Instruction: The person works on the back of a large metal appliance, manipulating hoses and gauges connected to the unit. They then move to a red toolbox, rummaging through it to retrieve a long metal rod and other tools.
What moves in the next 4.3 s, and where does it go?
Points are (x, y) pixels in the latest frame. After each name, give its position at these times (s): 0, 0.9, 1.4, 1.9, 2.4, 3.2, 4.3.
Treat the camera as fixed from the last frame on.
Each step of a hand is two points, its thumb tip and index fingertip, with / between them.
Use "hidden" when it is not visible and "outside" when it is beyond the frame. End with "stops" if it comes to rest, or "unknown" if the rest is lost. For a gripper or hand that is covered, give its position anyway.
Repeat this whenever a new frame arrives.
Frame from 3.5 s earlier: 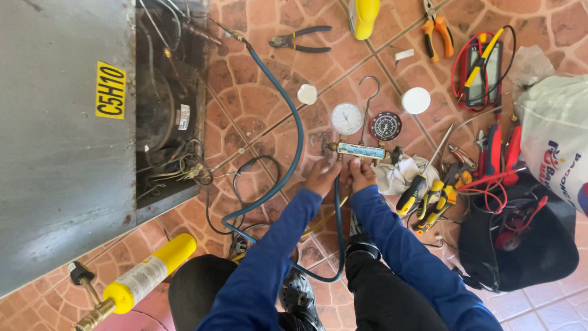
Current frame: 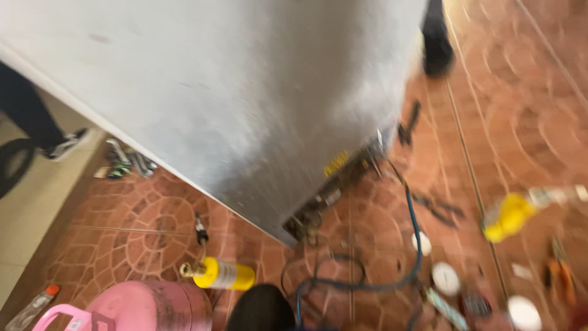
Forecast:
left hand: outside outside (348, 193)/(345, 187) (330, 182)/(329, 183) (339, 183)/(334, 180) stops

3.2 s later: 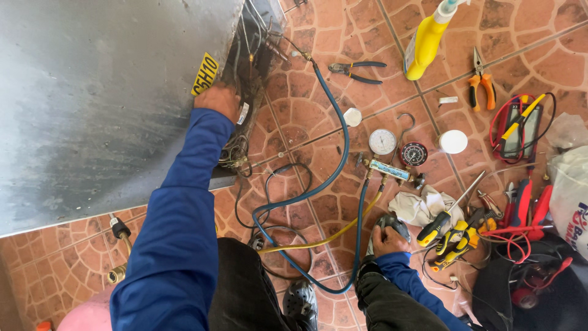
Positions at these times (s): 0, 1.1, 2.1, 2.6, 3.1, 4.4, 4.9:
left hand: (238, 99)/(231, 96) (238, 100)/(232, 96) (236, 100)/(228, 97) (236, 99)/(228, 97) (236, 99)/(228, 98) (363, 267)/(360, 252) (365, 224)/(362, 217)
right hand: (376, 226)/(384, 239) (376, 226)/(384, 239) (377, 226)/(383, 238) (378, 226)/(384, 238) (378, 226)/(383, 238) (419, 275)/(423, 271) (397, 203)/(401, 199)

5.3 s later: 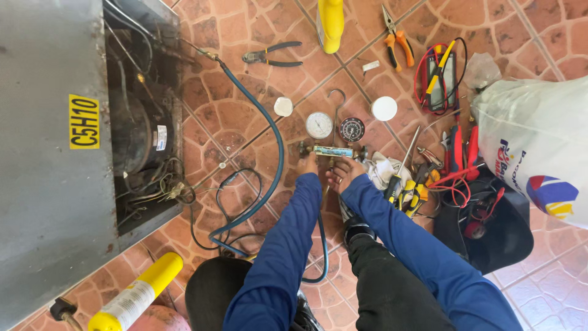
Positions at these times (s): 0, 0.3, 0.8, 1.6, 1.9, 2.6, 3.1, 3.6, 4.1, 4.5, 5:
right hand: (343, 157)/(333, 161) (343, 161)/(331, 162) (351, 171)/(340, 166) (349, 172)/(340, 166) (347, 173)/(338, 165) (344, 176)/(338, 165) (343, 176)/(337, 164) (343, 176)/(336, 164) (343, 176)/(335, 164) (343, 176)/(336, 164) (340, 171)/(331, 161)

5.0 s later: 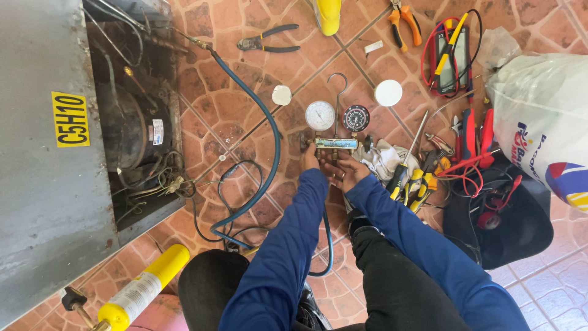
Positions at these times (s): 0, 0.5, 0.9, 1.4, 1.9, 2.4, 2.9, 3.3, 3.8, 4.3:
left hand: (312, 144)/(320, 148) (310, 143)/(317, 145) (310, 168)/(307, 168) (314, 238)/(313, 225) (306, 241)/(304, 229) (305, 245)/(304, 233) (304, 245)/(304, 232) (303, 243)/(303, 232) stops
right hand: (343, 161)/(334, 152) (339, 160)/(332, 152) (347, 176)/(348, 177) (348, 174)/(350, 182) (352, 171)/(355, 179) stops

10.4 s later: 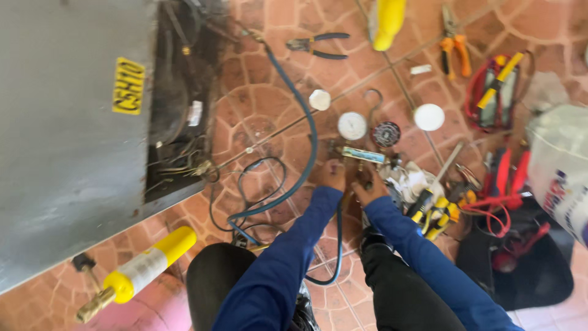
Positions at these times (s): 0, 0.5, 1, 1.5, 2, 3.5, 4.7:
left hand: (340, 164)/(335, 160) (343, 202)/(340, 195) (192, 151)/(176, 133) (175, 139)/(173, 137) (175, 138)/(174, 139) (182, 86)/(180, 89) (191, 82)/(192, 85)
right hand: (355, 183)/(370, 164) (368, 170)/(375, 155) (237, 103)/(234, 99) (202, 82)/(198, 98) (191, 81)/(199, 99) (370, 207)/(384, 219) (370, 208)/(383, 220)

